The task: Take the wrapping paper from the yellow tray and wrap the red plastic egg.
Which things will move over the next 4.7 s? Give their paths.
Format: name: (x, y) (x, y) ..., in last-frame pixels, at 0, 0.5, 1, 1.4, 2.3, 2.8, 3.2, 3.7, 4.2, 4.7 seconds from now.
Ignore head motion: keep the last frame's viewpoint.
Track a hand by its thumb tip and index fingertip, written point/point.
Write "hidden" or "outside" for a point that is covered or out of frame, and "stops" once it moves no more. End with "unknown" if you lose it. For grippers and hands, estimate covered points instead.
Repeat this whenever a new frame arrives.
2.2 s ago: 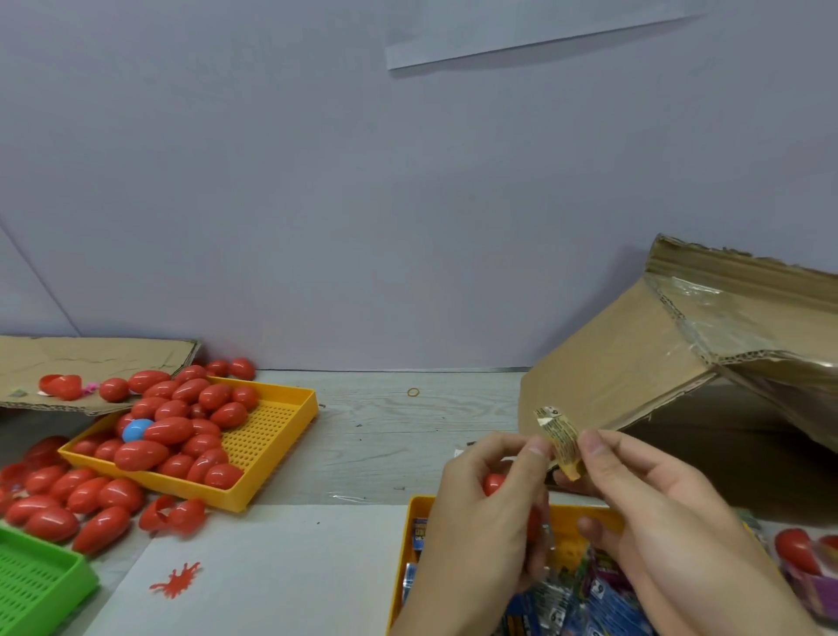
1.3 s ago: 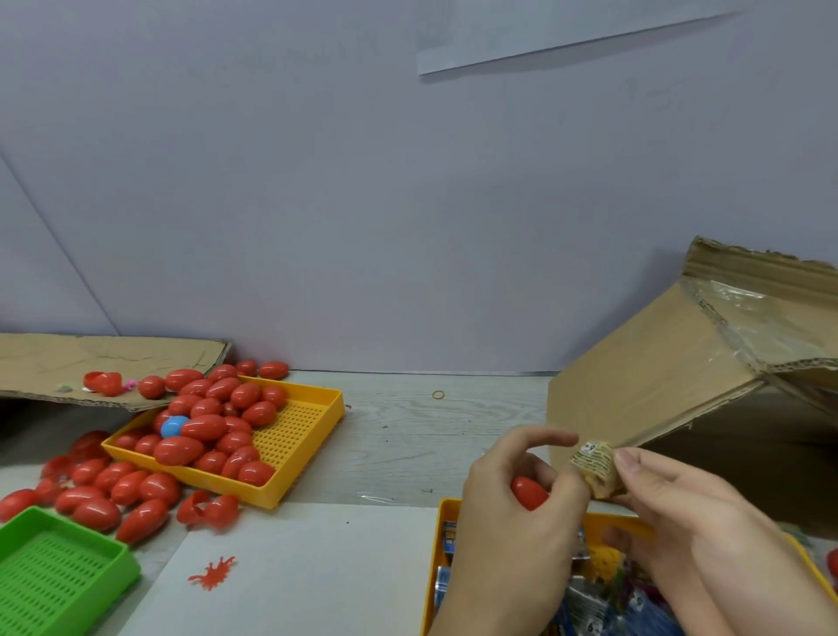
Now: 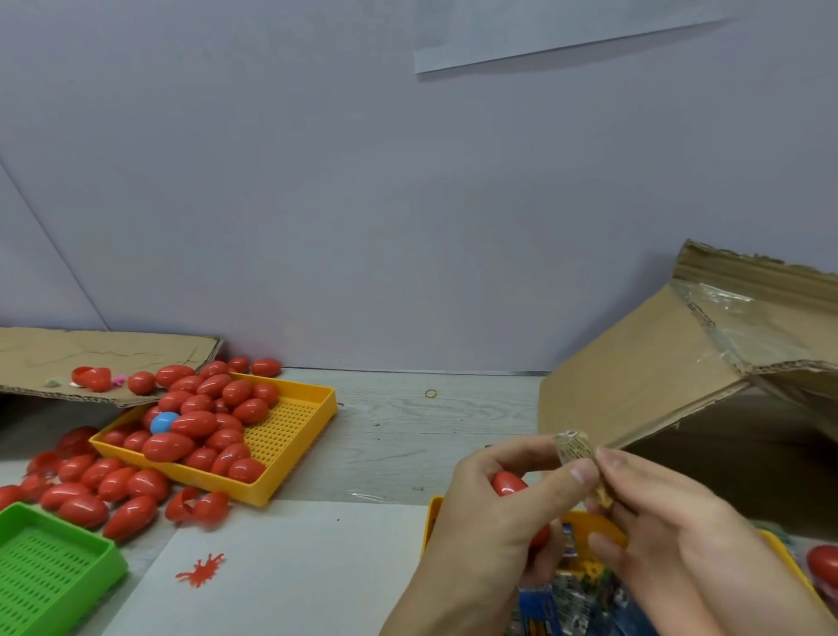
red plastic egg: (521, 505) (521, 500) (503, 496) (495, 494) (500, 489) (486, 484) (522, 485) (555, 455) (560, 463) (552, 458)
yellow wrapping sleeve: (579, 459) (591, 458) (561, 446) (541, 449) (561, 459) (562, 462) (595, 446) (590, 432) (580, 439) (585, 440)
left hand: (614, 485)/(597, 468) (599, 471)/(584, 451) (587, 450)/(558, 441) (544, 442)/(541, 441) (557, 444)/(551, 447) (543, 432)/(545, 440) (543, 470)/(526, 450) (560, 435)/(574, 423) (556, 433)/(586, 423) (541, 430)/(578, 423)
right hand: (592, 464)/(547, 461) (610, 432)/(545, 441) (594, 451)/(565, 451) (551, 485)/(548, 461) (570, 490)/(551, 487) (568, 475)/(569, 493) (608, 446)/(602, 463) (602, 444)/(602, 451) (591, 454)/(594, 462) (593, 453)/(586, 467)

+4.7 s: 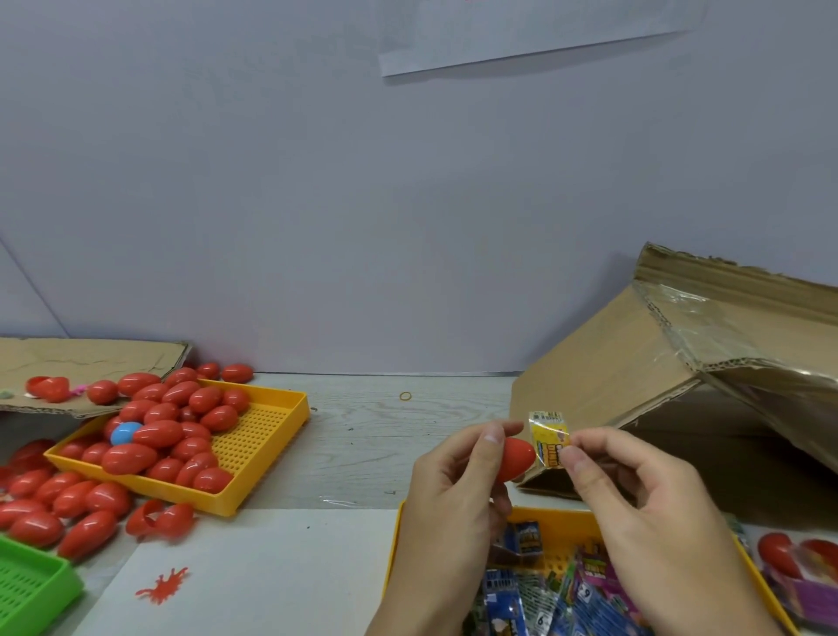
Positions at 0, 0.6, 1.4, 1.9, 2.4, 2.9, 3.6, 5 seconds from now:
red plastic egg: (515, 459) (519, 470) (531, 465) (534, 468) (520, 452) (519, 454) (520, 459) (536, 467)
yellow wrapping sleeve: (549, 439) (536, 447) (553, 455) (556, 461) (538, 440) (538, 441) (532, 443) (540, 455)
left hand: (504, 431)/(540, 423) (526, 437)/(529, 436) (570, 497)/(554, 451) (578, 495)/(563, 440) (555, 471)/(550, 436) (549, 449)/(546, 426) (558, 447)/(569, 452) (515, 431)/(567, 453)
right hand: (557, 452)/(549, 466) (545, 469)/(546, 467) (558, 463)/(546, 448) (577, 457)/(548, 425) (534, 487)/(528, 439) (509, 501)/(528, 437) (526, 500)/(518, 427) (516, 514)/(516, 434)

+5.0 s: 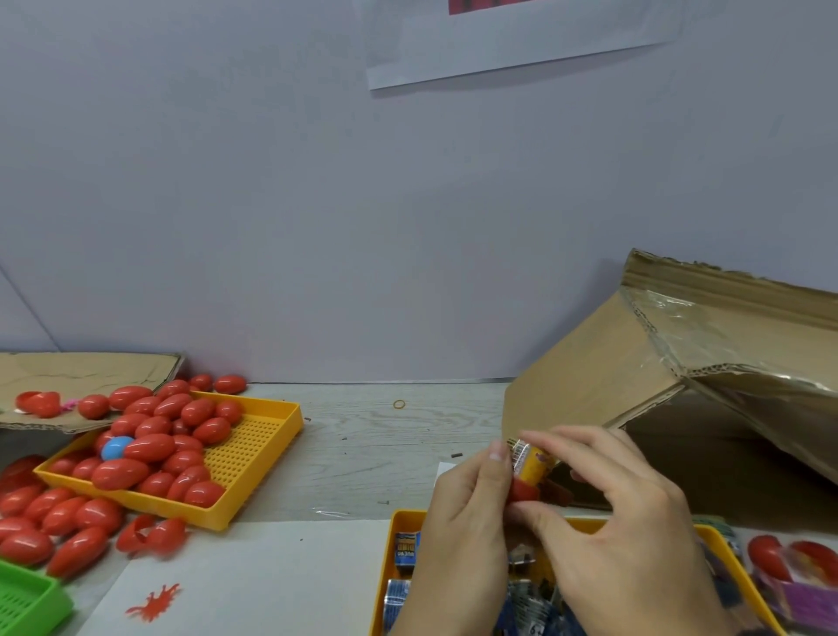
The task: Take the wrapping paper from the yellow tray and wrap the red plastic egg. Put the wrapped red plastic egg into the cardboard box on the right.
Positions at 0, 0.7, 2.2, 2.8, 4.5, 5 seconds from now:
red plastic egg: (229, 384) (229, 384) (229, 384) (229, 384) (229, 384) (285, 384)
left hand: (504, 440)/(556, 460) (548, 456)/(565, 495) (497, 446)/(516, 448) (511, 458)/(573, 485) (493, 328)/(493, 345) unknown
right hand: (507, 523)/(505, 443) (532, 504)/(515, 438) (497, 512)/(503, 435) (490, 513)/(500, 431) (483, 443)/(471, 431) unknown

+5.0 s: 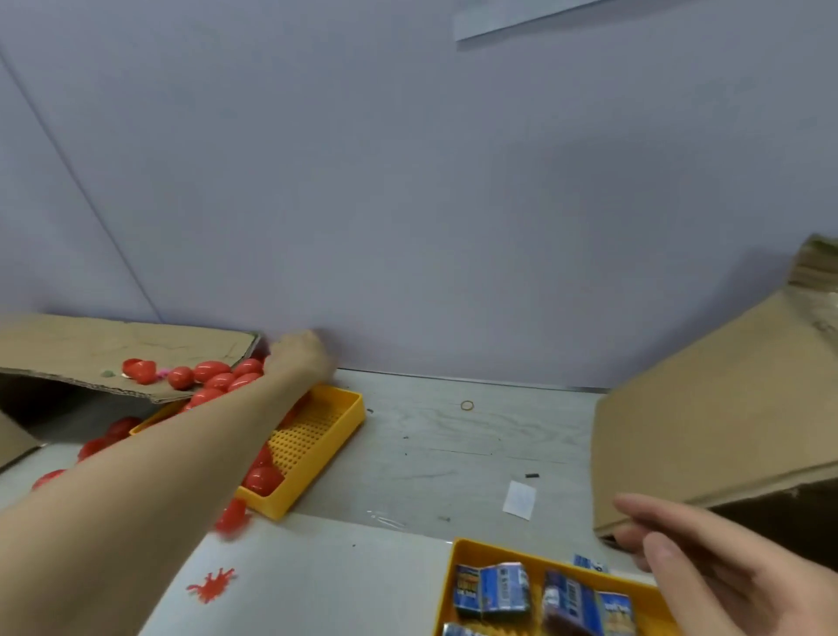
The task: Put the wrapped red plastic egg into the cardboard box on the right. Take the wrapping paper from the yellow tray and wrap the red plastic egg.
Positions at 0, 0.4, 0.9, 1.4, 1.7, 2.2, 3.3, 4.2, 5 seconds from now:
red plastic egg: (342, 381) (387, 385) (442, 391) (515, 514) (457, 549) (455, 599) outside outside outside
blue wrapping sleeve: hidden hidden outside outside outside outside (643, 560) (652, 539) (666, 530)

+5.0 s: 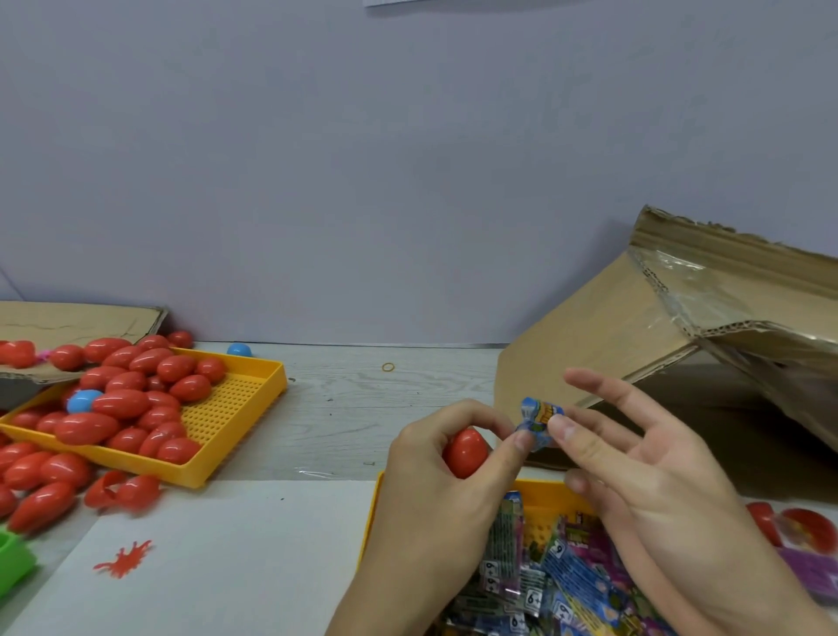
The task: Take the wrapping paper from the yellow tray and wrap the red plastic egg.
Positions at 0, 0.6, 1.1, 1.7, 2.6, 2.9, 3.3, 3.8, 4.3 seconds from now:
red plastic egg: (466, 452) (465, 408) (465, 388) (444, 391) (418, 382) (422, 386) (451, 392) (481, 424) (494, 427)
left hand: (544, 431)/(526, 445) (511, 407)/(469, 375) (488, 383)/(467, 356) (440, 374)/(456, 348) (413, 375)/(458, 362) (422, 384)/(454, 370) (441, 375)/(443, 364) (481, 398)/(500, 402) (493, 405)/(509, 404)
right hand: (558, 442)/(554, 374) (547, 427)/(559, 386) (548, 424)/(564, 377) (548, 423)/(565, 374) (548, 424)/(564, 375) (549, 426)/(565, 376) (550, 427)/(560, 383) (552, 423)/(561, 389) (540, 432)/(551, 396)

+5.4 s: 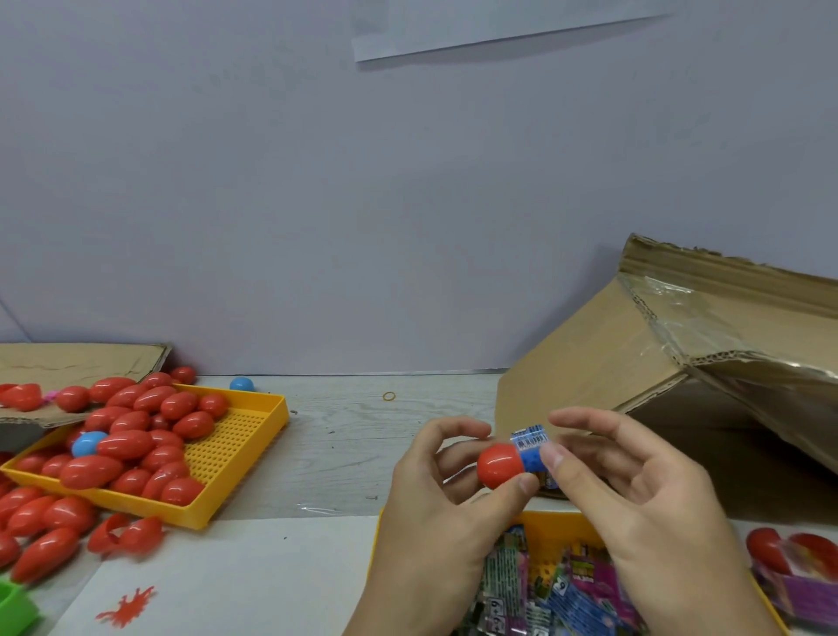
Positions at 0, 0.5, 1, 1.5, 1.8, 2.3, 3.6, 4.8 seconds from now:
red plastic egg: (503, 466) (519, 467) (519, 473) (490, 447) (495, 448) (510, 459) (490, 464) (508, 452)
blue wrapping sleeve: (533, 454) (547, 461) (544, 465) (516, 436) (521, 439) (539, 450) (496, 453) (508, 451)
left hand: (538, 488)/(496, 437) (552, 487)/(535, 448) (546, 490)/(544, 448) (521, 452)/(505, 419) (521, 458)/(508, 426) (557, 468)/(530, 441) (535, 445)/(537, 452) (491, 437)/(523, 444)
right hand: (535, 459)/(541, 430) (543, 461)/(556, 430) (539, 464)/(546, 432) (504, 487)/(518, 430) (485, 513)/(501, 421) (486, 518)/(510, 419) (493, 517)/(491, 424) (493, 509)/(499, 435)

